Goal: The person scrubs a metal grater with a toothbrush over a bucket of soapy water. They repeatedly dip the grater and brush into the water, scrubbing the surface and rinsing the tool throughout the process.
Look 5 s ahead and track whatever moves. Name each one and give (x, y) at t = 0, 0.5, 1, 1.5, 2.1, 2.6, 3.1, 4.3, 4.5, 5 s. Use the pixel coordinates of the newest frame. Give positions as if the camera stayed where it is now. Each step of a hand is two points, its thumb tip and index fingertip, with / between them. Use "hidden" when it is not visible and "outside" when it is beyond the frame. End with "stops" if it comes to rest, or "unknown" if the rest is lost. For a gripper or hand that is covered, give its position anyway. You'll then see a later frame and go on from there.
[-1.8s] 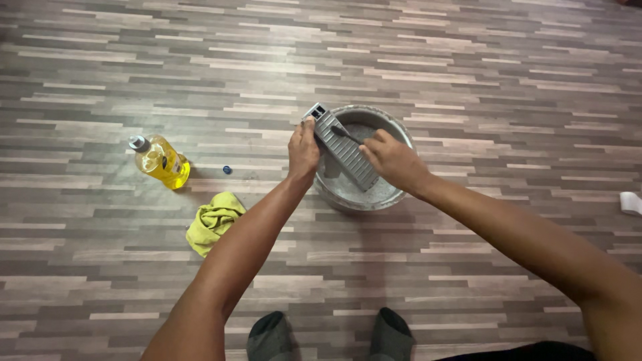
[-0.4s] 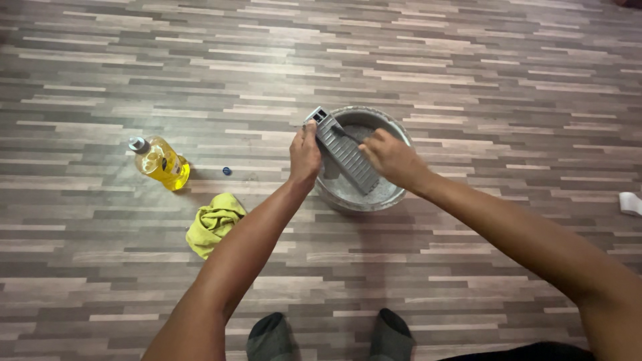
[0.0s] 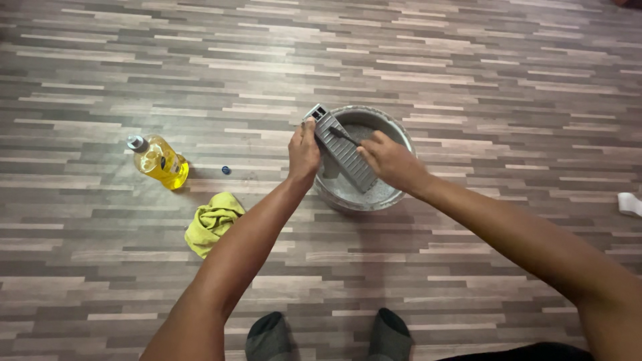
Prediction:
left hand: (309, 119)/(322, 127) (309, 121)/(319, 125) (305, 117)/(317, 124) (304, 117)/(316, 125) (303, 117)/(315, 124) (303, 117)/(313, 122) stops

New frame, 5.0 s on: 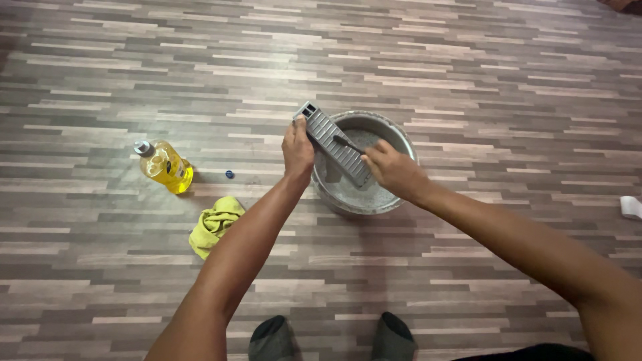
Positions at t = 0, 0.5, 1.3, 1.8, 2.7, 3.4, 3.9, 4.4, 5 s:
gray ribbed grater: (333, 144) (335, 144) (335, 145) (334, 144) (330, 139) (329, 141) (329, 137) (327, 134) (324, 133)
left hand: (300, 116)/(312, 123) (301, 117)/(313, 122) (300, 116)/(312, 121) (300, 117)/(311, 125) (295, 112)/(309, 118) (294, 114)/(306, 119) (291, 109)/(304, 116) (288, 107)/(303, 113) (286, 107)/(300, 110)

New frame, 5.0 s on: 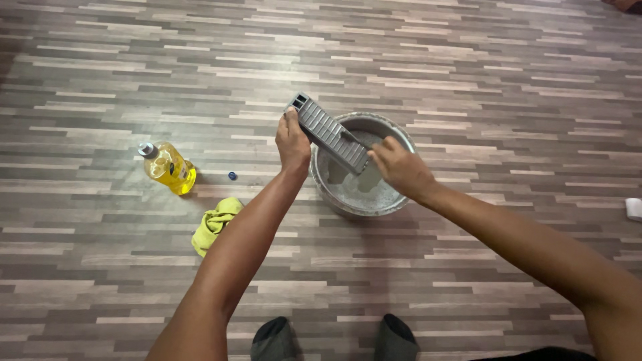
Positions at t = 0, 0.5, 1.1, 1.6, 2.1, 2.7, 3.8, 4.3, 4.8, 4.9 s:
gray ribbed grater: (328, 133) (329, 133) (327, 133) (324, 132) (324, 133) (321, 131) (353, 147) (349, 151) (352, 158) (353, 156)
red and black toothbrush: (372, 150) (373, 152) (375, 152) (377, 153) (377, 157) (379, 159) (385, 160) (386, 165) stops
left hand: (290, 108)/(304, 111) (290, 108)/(304, 112) (288, 108)/(301, 111) (285, 107)/(300, 111) (286, 106)/(300, 113) (282, 105)/(295, 109) (327, 117)/(330, 123) (351, 126)/(339, 123) (364, 142)/(337, 138) (365, 140)/(341, 137)
right hand: (370, 158)/(371, 150) (370, 162)/(369, 151) (374, 161)/(375, 152) (376, 160)/(376, 152) (375, 164)/(374, 154) (379, 170)/(379, 160) (370, 185)/(382, 150) (383, 157)/(382, 167) (386, 170)/(387, 174) (388, 169)/(388, 171)

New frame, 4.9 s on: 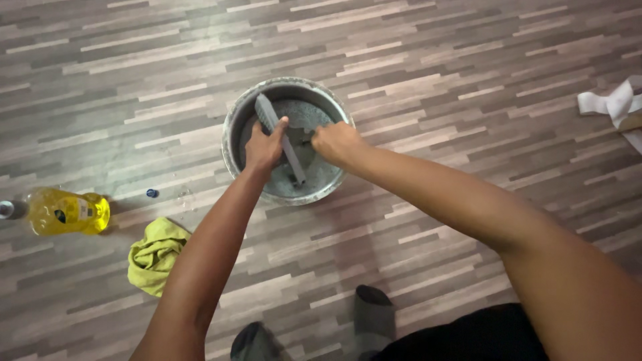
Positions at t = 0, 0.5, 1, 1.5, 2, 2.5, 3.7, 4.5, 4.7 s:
gray ribbed grater: (280, 139) (275, 137) (260, 131) (258, 131) (253, 129) (246, 141) (145, 173) (158, 177) (180, 159)
red and black toothbrush: (316, 141) (325, 141) (333, 115) (311, 104) (303, 113) (290, 129) (213, 186) (207, 182) (207, 182)
left hand: (287, 121)/(263, 119) (263, 109)/(271, 114) (255, 121)/(250, 115) (252, 118)/(256, 112) (247, 115)/(254, 124) (240, 131)/(243, 138) (126, 156)/(128, 162) (145, 158)/(146, 160) (164, 145)/(171, 141)
right hand: (324, 144)/(325, 144) (338, 148)/(328, 145) (341, 120)/(331, 115) (315, 109)/(311, 103) (309, 122)/(309, 113) (296, 133)/(297, 123) (218, 186)/(220, 183) (196, 156)/(205, 155) (166, 113)/(179, 121)

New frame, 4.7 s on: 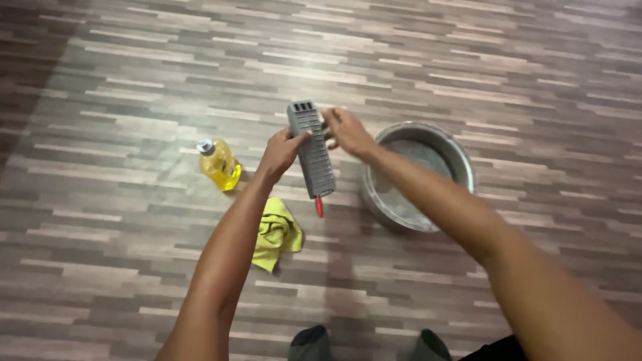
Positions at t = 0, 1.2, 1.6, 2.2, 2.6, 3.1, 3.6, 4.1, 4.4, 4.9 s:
gray ribbed grater: (312, 148) (439, 145) (441, 142) (442, 143) (436, 143) (436, 150) stops
left hand: (308, 133)/(309, 132) (390, 165)/(383, 166) (387, 151)/(382, 160) (428, 132)/(429, 136) (401, 180)/(388, 173) (434, 122)/(443, 126) (400, 161)/(391, 162) (420, 137)/(422, 146) (434, 117)/(441, 119) (396, 172)/(390, 171)
right hand: (323, 108)/(321, 118) (459, 125)/(462, 117) (464, 122)/(465, 114) (459, 123)/(460, 114) (454, 123)/(457, 113) (452, 128)/(456, 119) (452, 127)/(454, 119) (449, 128)/(451, 120) (453, 127)/(456, 120) (446, 129)/(447, 122)

